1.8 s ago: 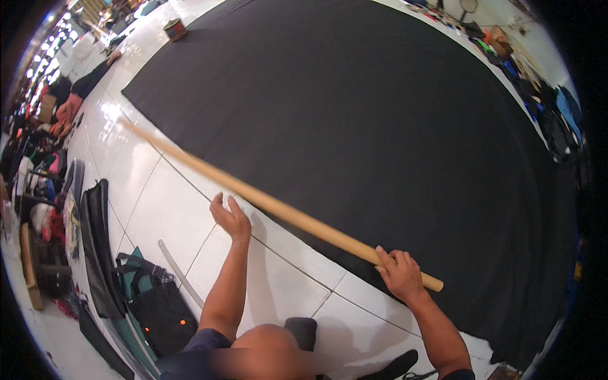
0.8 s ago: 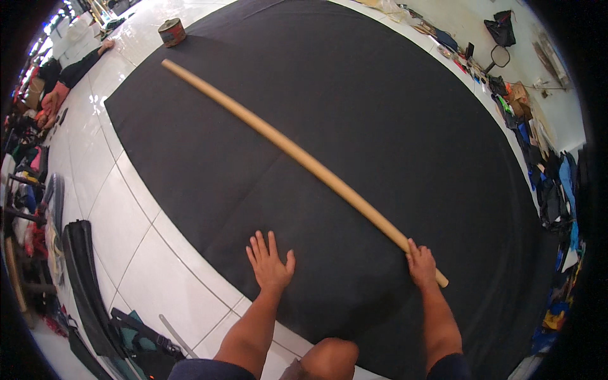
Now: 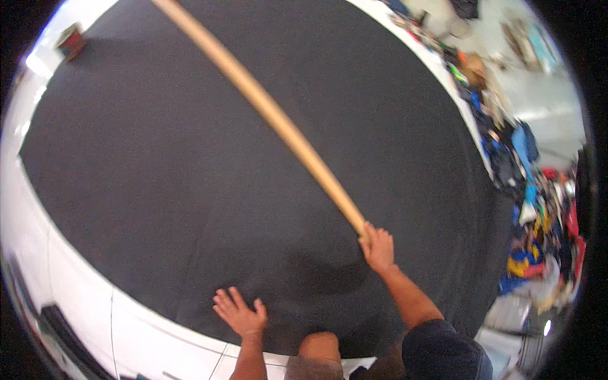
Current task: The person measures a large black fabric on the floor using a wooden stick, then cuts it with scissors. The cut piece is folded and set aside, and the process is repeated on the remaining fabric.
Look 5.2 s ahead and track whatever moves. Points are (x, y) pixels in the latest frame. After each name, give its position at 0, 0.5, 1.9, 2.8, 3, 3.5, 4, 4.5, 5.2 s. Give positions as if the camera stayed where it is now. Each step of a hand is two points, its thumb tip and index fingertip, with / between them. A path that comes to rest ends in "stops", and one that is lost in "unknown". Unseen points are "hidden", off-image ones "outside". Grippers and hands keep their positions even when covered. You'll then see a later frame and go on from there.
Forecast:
long tan stick: (271, 112) (320, 201) (334, 178) (334, 178) (334, 178) (334, 178) (334, 178) (334, 178) (340, 216)
large black fabric: (304, 180) (304, 180) (452, 187) (422, 167) (430, 162) (380, 189) stops
left hand: (255, 302)/(230, 290) (227, 293)/(206, 280) (435, 170)/(435, 153) (435, 181)/(432, 163) (436, 180)/(432, 161) (444, 171)/(441, 152) (406, 265)/(397, 254) (334, 342)/(319, 333) (346, 338)/(330, 327)
right hand: (362, 240)/(367, 222) (363, 265)/(372, 250) (475, 202)/(475, 203) (461, 129)/(464, 131) (468, 141)/(473, 139) (433, 251)/(439, 247) (438, 240)/(445, 235) (413, 298)/(418, 289) (390, 278)/(396, 266)

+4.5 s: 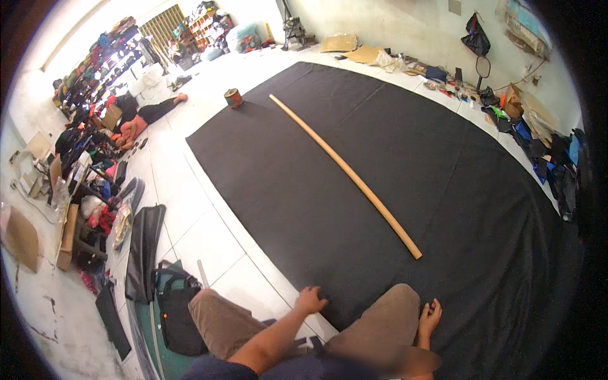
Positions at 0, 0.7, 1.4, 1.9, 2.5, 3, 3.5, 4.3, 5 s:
long tan stick: (344, 166) (348, 189) (429, 244) (447, 253) (462, 299) (423, 283) (317, 281) (246, 268) (276, 292)
left hand: (325, 301)/(318, 288) (341, 316)/(331, 294) (313, 297)/(294, 292) (312, 295)/(292, 286) (337, 320)/(338, 300) (332, 321)/(337, 313) (273, 274)/(270, 274) (260, 266)/(243, 262) (344, 336)/(359, 323)
right hand: (427, 305)/(436, 299) (393, 258)/(402, 249) (438, 358)/(449, 348) (413, 330)/(426, 322) outside (411, 340)/(427, 333) (364, 346)/(369, 334) (383, 351)/(399, 344) outside

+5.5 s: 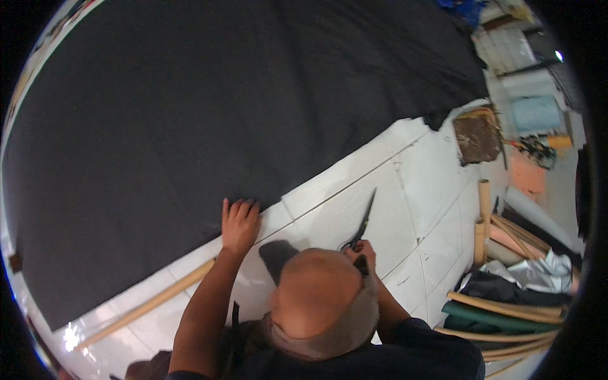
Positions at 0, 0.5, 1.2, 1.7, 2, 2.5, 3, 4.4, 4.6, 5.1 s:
black-handled scissors: (363, 226) (312, 232) (299, 220) (296, 220) (295, 219) (292, 213) (284, 196) (251, 143) (251, 143) (251, 135)
left hand: (257, 218)/(257, 202) (269, 209)/(271, 196) (268, 210)/(272, 196) (268, 210)/(271, 197) (269, 210)/(272, 198) (267, 215)/(272, 197) (273, 227)/(272, 201) (276, 232)/(272, 206) (279, 232)/(273, 203) (289, 228)/(280, 197)
right hand: (345, 248)/(356, 247) (321, 264)/(326, 259) (297, 248)/(304, 251) (296, 250)/(304, 250) (296, 247)/(302, 248) (297, 246)/(306, 248) (287, 229)/(295, 235) (251, 174)/(264, 188) (249, 172)/(263, 186) (249, 165)/(262, 179)

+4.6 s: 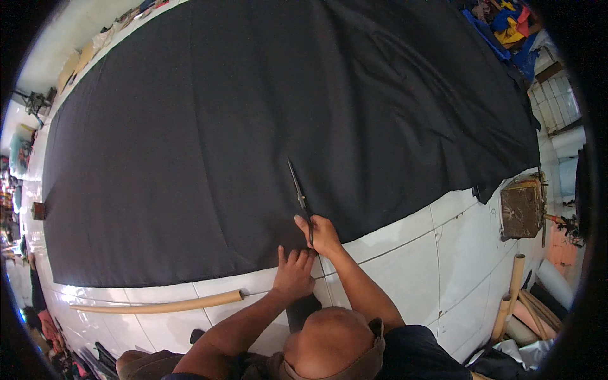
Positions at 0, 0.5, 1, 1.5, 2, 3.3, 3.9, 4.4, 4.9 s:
black-handled scissors: (302, 200) (302, 195) (288, 148) (274, 100) (265, 72) (267, 86) (254, 45) (250, 27) (252, 28)
left hand: (309, 277)/(311, 250) (319, 277)/(319, 246) (319, 279)/(321, 247) (319, 282)/(322, 253) (316, 288)/(321, 258) (284, 148)/(261, 126) (284, 152)/(262, 134) (265, 118)/(249, 109) (234, 38)/(219, 33)
right hand: (296, 217)/(306, 232) (297, 210)/(306, 226) (282, 161)/(294, 180) (264, 112)/(277, 129) (254, 79)/(266, 97) (257, 91)/(268, 106) (244, 47)/(255, 63) (241, 33)/(251, 44) (243, 33)/(254, 45)

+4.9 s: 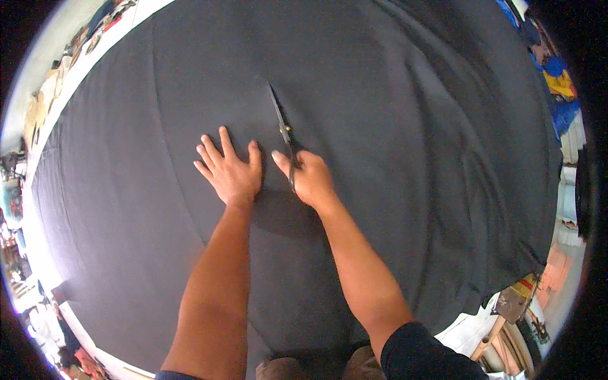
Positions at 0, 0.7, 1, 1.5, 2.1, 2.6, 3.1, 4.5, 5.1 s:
black-handled scissors: (285, 132) (254, 55) (240, 14) outside outside (404, 201) (385, 233) (404, 373) (404, 373)
large black fabric: (309, 166) (309, 166) (309, 166) (309, 166) (309, 166) (309, 166) (309, 166) (309, 166) (547, 256)
right hand: (273, 155)/(294, 173) (246, 75)/(267, 94) (237, 34)/(255, 50) (228, 8)/(243, 22) outside/(236, 5) (383, 208)/(402, 193) (377, 253)/(399, 242) (376, 355)/(386, 347) (534, 334)/(527, 324)

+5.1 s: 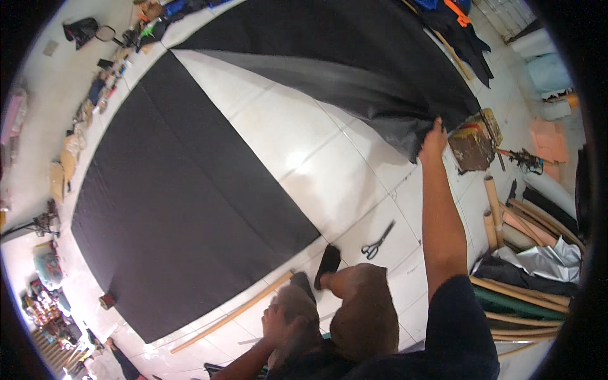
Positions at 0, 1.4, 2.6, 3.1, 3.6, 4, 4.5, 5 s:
large black fabric: (342, 62) outside (125, 171) (73, 197) (71, 226) (73, 251) (65, 266) (85, 265)
left hand: (298, 317)/(284, 308) outside (62, 186)/(70, 190) (58, 227)/(65, 232) (55, 237)/(62, 240) (46, 238)/(50, 236) (49, 246)/(53, 244) (58, 259)/(59, 257)
right hand: (436, 119)/(431, 123) outside (125, 327)/(140, 333) (120, 340)/(134, 344) (143, 347)/(146, 344) (117, 335)/(121, 333) (102, 344)/(104, 344) (104, 343)/(107, 342)

